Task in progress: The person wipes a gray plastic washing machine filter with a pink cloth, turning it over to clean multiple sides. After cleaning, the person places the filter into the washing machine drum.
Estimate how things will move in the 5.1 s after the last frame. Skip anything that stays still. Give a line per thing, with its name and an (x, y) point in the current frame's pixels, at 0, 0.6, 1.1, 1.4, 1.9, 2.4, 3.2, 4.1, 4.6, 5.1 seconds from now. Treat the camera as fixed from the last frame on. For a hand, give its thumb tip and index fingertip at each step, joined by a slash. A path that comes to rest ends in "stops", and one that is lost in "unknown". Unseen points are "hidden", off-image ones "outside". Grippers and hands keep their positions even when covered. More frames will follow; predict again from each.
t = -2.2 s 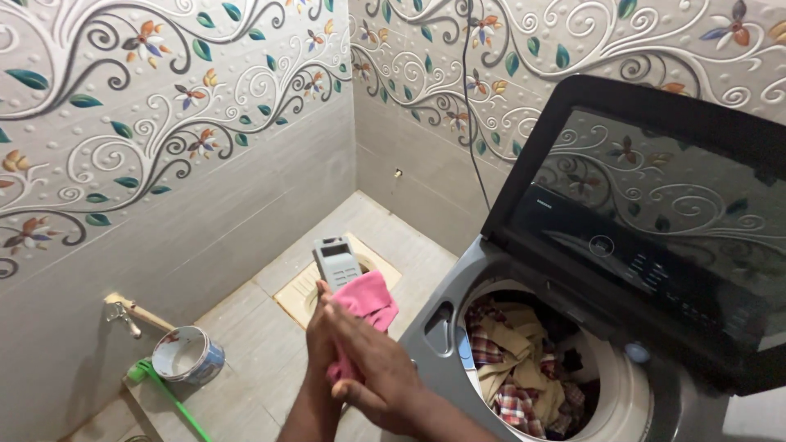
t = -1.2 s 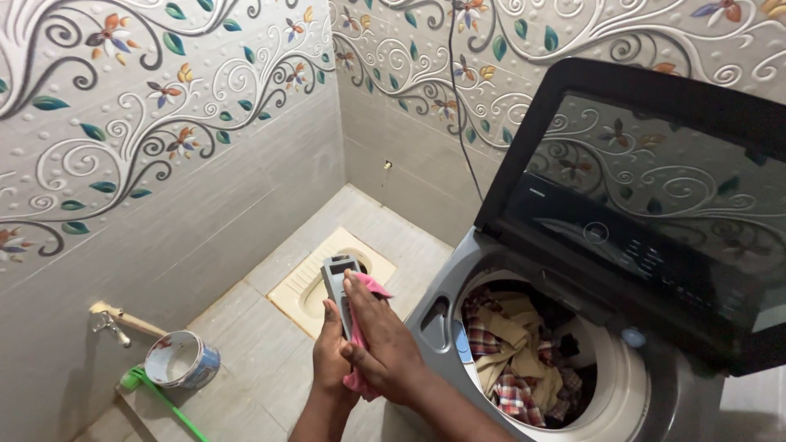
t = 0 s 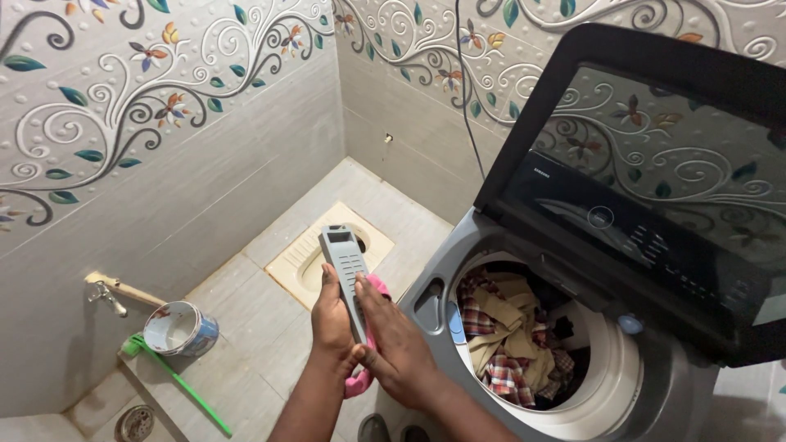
gray plastic washing machine filter: (350, 282) (373, 269) (378, 275) (387, 284) (390, 275) (347, 270) (355, 268) (338, 233) (376, 256) (441, 336)
pink cloth: (370, 329) (400, 358) (401, 333) (405, 339) (407, 304) (388, 297) (383, 323) (364, 267) (411, 327) (466, 362)
left hand: (321, 269)/(355, 254) (362, 290)/(388, 279) (373, 284)/(402, 268) (381, 281)/(408, 271) (382, 286)/(399, 262) (306, 244)/(355, 233) (351, 269)/(363, 245) (322, 245)/(355, 236) (381, 262)/(397, 242) (446, 318)/(458, 312)
right hand: (354, 347)/(361, 284) (369, 324)/(378, 259) (369, 306)/(392, 244) (370, 311)/(403, 241) (391, 292)/(427, 243) (393, 315)/(401, 288) (344, 288)/(362, 225) (341, 314)/(346, 248) (383, 282)/(393, 235) (466, 304)/(462, 294)

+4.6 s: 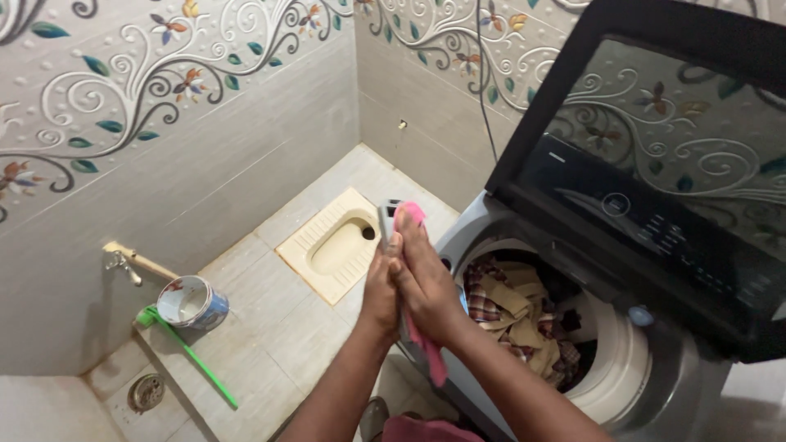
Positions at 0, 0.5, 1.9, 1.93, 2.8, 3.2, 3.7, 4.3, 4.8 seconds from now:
gray plastic washing machine filter: (387, 236) (448, 318) hidden hidden hidden hidden hidden hidden hidden
pink cloth: (419, 307) (471, 346) (484, 236) stops
left hand: (392, 242)/(409, 223) (454, 301)/(467, 297) (499, 263)/(493, 255) (499, 264)/(493, 254) (495, 273)/(489, 257) stops
right hand: (394, 261)/(405, 215) (475, 289)/(471, 279) (529, 268)/(531, 271) (531, 268)/(532, 271) (555, 274)/(556, 275) (552, 295)/(558, 282) (555, 292)/(558, 293) (546, 305)/(548, 289) (541, 307)/(550, 293)

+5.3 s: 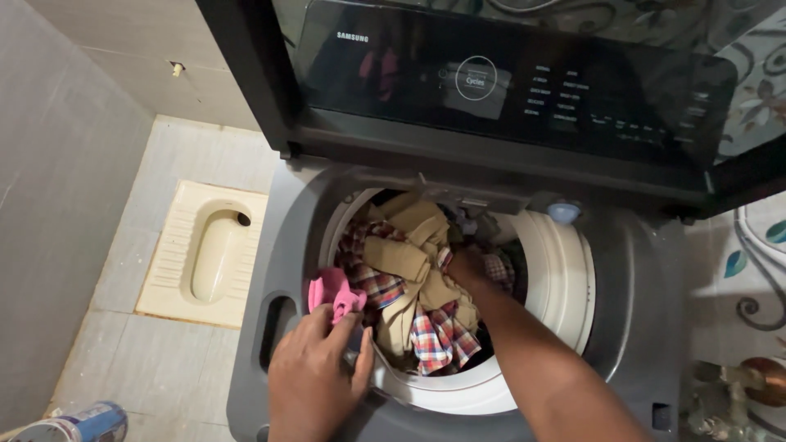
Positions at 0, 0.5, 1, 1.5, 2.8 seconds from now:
right hand: (445, 263)/(451, 249) (486, 225)/(483, 223) (486, 224)/(492, 226) (455, 223)/(473, 213) (453, 237)/(456, 230)

